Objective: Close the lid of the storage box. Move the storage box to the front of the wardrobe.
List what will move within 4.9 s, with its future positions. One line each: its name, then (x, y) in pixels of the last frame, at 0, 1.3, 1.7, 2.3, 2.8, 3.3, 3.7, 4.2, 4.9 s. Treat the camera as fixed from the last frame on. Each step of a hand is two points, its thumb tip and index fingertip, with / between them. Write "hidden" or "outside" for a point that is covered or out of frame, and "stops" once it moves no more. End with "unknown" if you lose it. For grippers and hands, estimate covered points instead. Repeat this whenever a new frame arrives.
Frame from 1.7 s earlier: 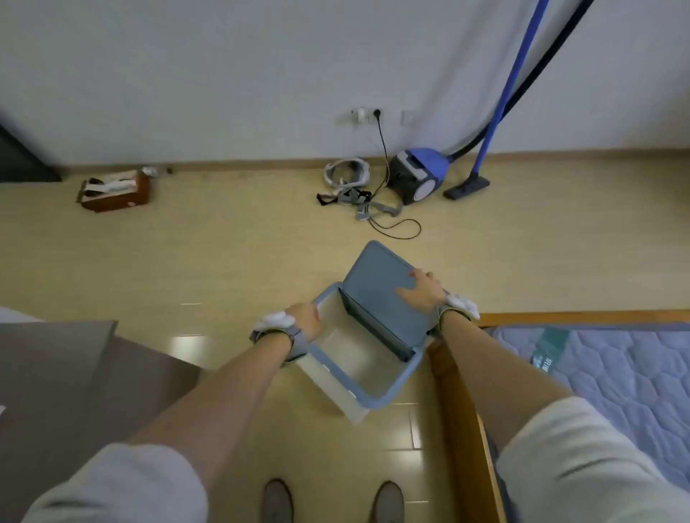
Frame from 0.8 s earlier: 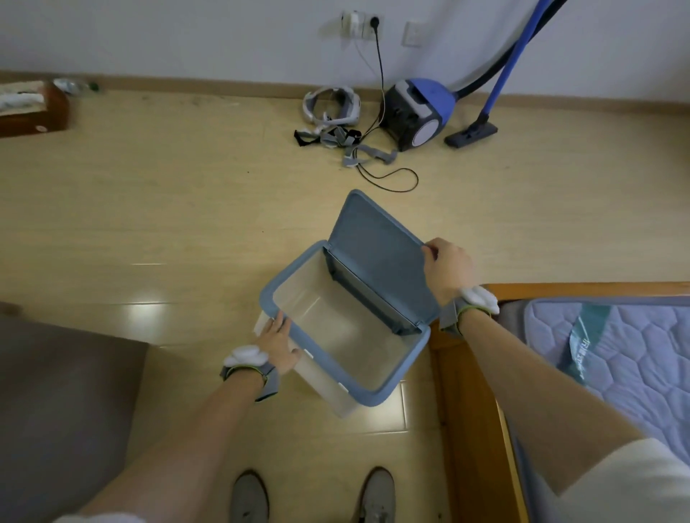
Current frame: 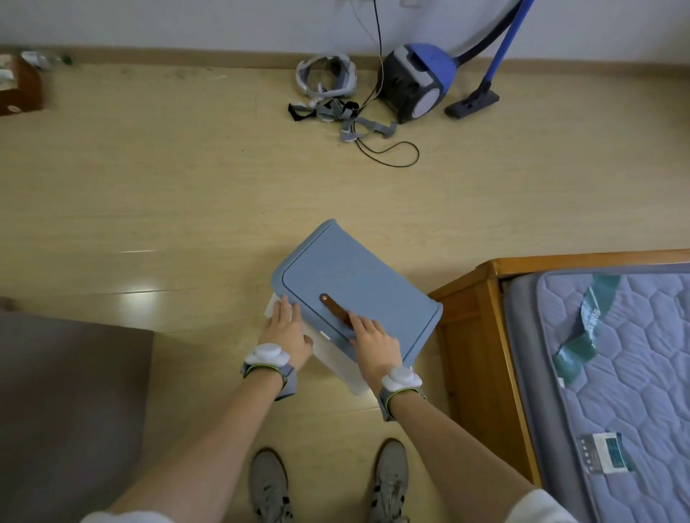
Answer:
white storage box with blue lid: (354, 302) (357, 304) (337, 285) hidden hidden hidden hidden hidden hidden
left hand: (303, 334)/(292, 300) (326, 253)/(289, 253) (243, 204)/(182, 235) unknown
right hand: (352, 336)/(352, 309) (417, 281)/(445, 305) (443, 201)/(487, 239) unknown

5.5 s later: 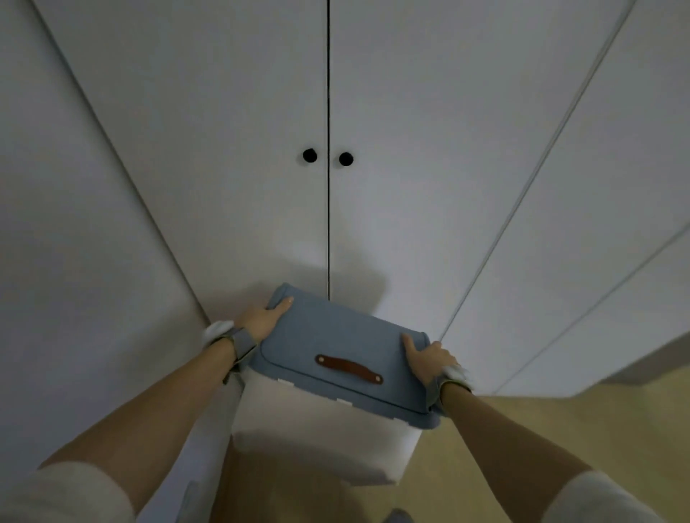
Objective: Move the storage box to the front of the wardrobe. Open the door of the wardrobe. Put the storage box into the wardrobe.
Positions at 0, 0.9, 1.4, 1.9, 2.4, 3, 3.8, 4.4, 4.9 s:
white storage box with blue lid: (336, 375) (303, 414) (249, 427) (235, 449) (290, 457) (317, 457) (368, 414) (376, 370) (382, 347)
white wardrobe door with black knob: (437, 167) (451, 158) (449, 170) (472, 200) (578, 231) (614, 242) (483, 360) stops
left hand: (295, 299)/(283, 321) (297, 296)/(270, 321) (292, 303)/(274, 324) (296, 331)/(279, 344) (369, 357)/(353, 363) (397, 359)/(382, 363) (439, 343)/(415, 345) (413, 319)/(402, 317) (401, 303)/(394, 299)
right hand: (404, 335)/(433, 350) (331, 166)/(344, 155) (326, 177)/(344, 175) (369, 229)/(394, 235) (563, 327)/(586, 350) (669, 405)/outside (426, 488)/outside (430, 413)/(415, 443) (408, 362)/(405, 391)

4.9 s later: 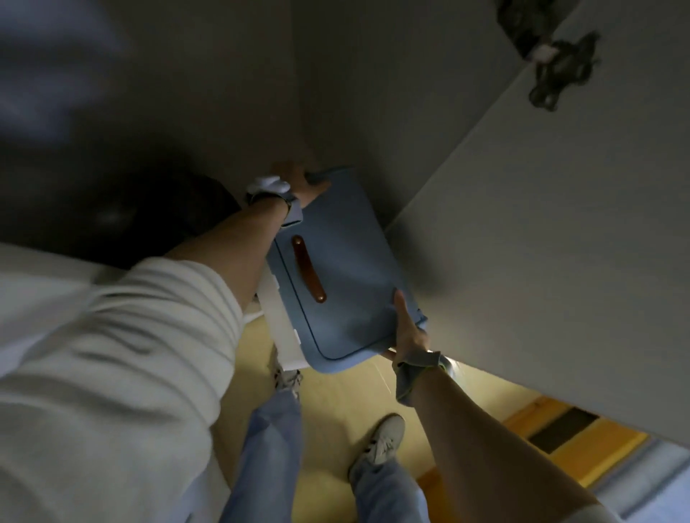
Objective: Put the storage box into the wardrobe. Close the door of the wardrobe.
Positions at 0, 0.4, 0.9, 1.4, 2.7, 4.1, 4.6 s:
white storage box with blue lid: (334, 272) (321, 243) (314, 232) (289, 197) outside hidden hidden
left hand: (331, 178)/(311, 170) (311, 177)/(276, 154) (302, 169)/(269, 147) (301, 222)/(285, 196) unknown
right hand: (390, 286)/(393, 312) (365, 254)/(369, 277) (359, 240)/(360, 265) (336, 210)/(343, 237) (477, 484)/(437, 448) unknown

